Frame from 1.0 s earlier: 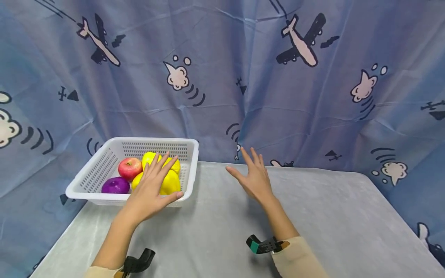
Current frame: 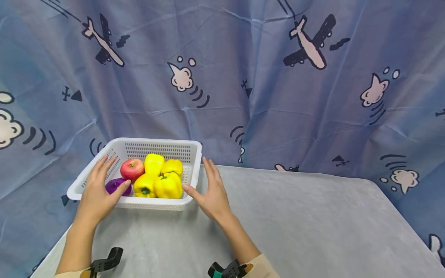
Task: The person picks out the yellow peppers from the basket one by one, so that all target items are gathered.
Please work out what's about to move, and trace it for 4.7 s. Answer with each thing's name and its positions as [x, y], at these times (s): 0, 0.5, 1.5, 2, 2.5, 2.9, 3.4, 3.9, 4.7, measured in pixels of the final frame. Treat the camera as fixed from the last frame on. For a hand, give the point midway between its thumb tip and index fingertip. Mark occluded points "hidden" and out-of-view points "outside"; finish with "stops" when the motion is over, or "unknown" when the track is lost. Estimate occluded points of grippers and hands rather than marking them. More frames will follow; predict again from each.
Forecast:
white plastic basket: [139, 174] [140, 174] [141, 174] [145, 172] [172, 169] [202, 170] [230, 174] [248, 177] [248, 178]
yellow bell pepper: [168, 186] [168, 186] [169, 187] [172, 187] [198, 185] [227, 186] [254, 192] [272, 192] [273, 192]
yellow bell pepper: [145, 186] [145, 186] [146, 186] [149, 186] [174, 182] [202, 183] [230, 187] [248, 190] [248, 190]
yellow bell pepper: [172, 168] [172, 168] [173, 168] [177, 167] [201, 164] [227, 165] [252, 170] [266, 172] [267, 173]
left hand: [130, 169] [111, 173] [100, 178] [102, 175] [129, 169] [160, 172] [188, 180] [204, 183] [205, 161]
right hand: [202, 170] [197, 176] [198, 181] [203, 180] [233, 180] [264, 183] [295, 189] [312, 189] [312, 190]

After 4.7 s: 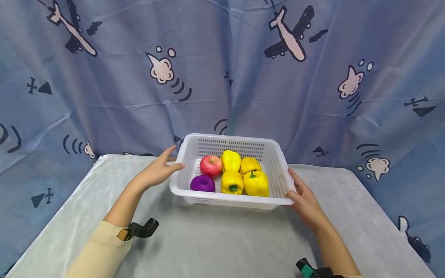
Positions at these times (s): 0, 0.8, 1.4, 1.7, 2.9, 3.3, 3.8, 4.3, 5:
yellow bell pepper: [256, 184] [256, 184] [257, 184] [257, 184] [257, 184] [257, 184] [256, 185] [255, 182] [268, 170]
right hand: [294, 181] [296, 180] [294, 165] [281, 157] [259, 165] [256, 174] [256, 176] [257, 174] [271, 163]

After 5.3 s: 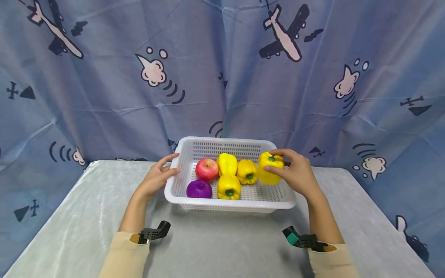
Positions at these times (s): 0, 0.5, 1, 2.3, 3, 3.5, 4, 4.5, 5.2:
yellow bell pepper: [270, 168] [280, 158] [297, 154] [300, 164] [297, 169] stops
right hand: [275, 160] [286, 150] [304, 145] [306, 156] [302, 162] [301, 164] [304, 160] [304, 151] [266, 158]

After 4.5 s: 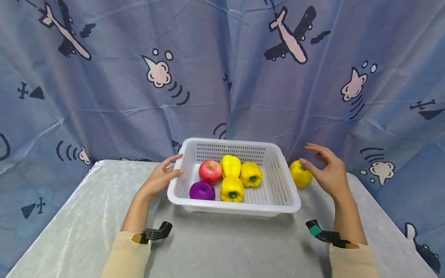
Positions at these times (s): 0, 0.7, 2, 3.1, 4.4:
right hand: [309, 154] [270, 161] [241, 181] [238, 183] [250, 173]

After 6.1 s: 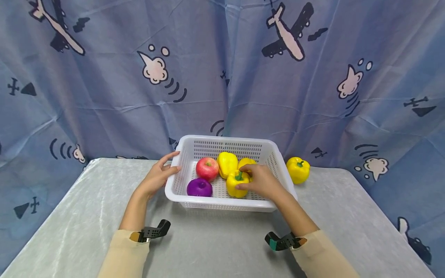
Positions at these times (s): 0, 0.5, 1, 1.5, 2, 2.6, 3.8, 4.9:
yellow bell pepper: [238, 185] [239, 183] [241, 175] [248, 170] [263, 163] [288, 154] [320, 153] [327, 166]
right hand: [244, 178] [245, 179] [249, 172] [257, 167] [272, 161] [300, 150] [335, 148] [342, 160]

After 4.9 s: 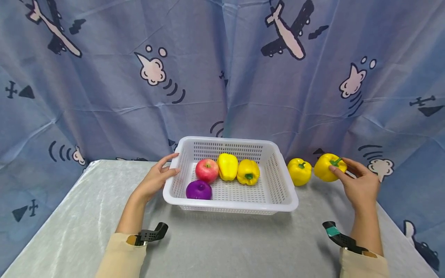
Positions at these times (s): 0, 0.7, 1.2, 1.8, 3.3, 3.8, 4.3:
yellow bell pepper: [330, 168] [320, 180] stops
right hand: [345, 161] [334, 173] [333, 173] [338, 160] [255, 156] [249, 164] [248, 170]

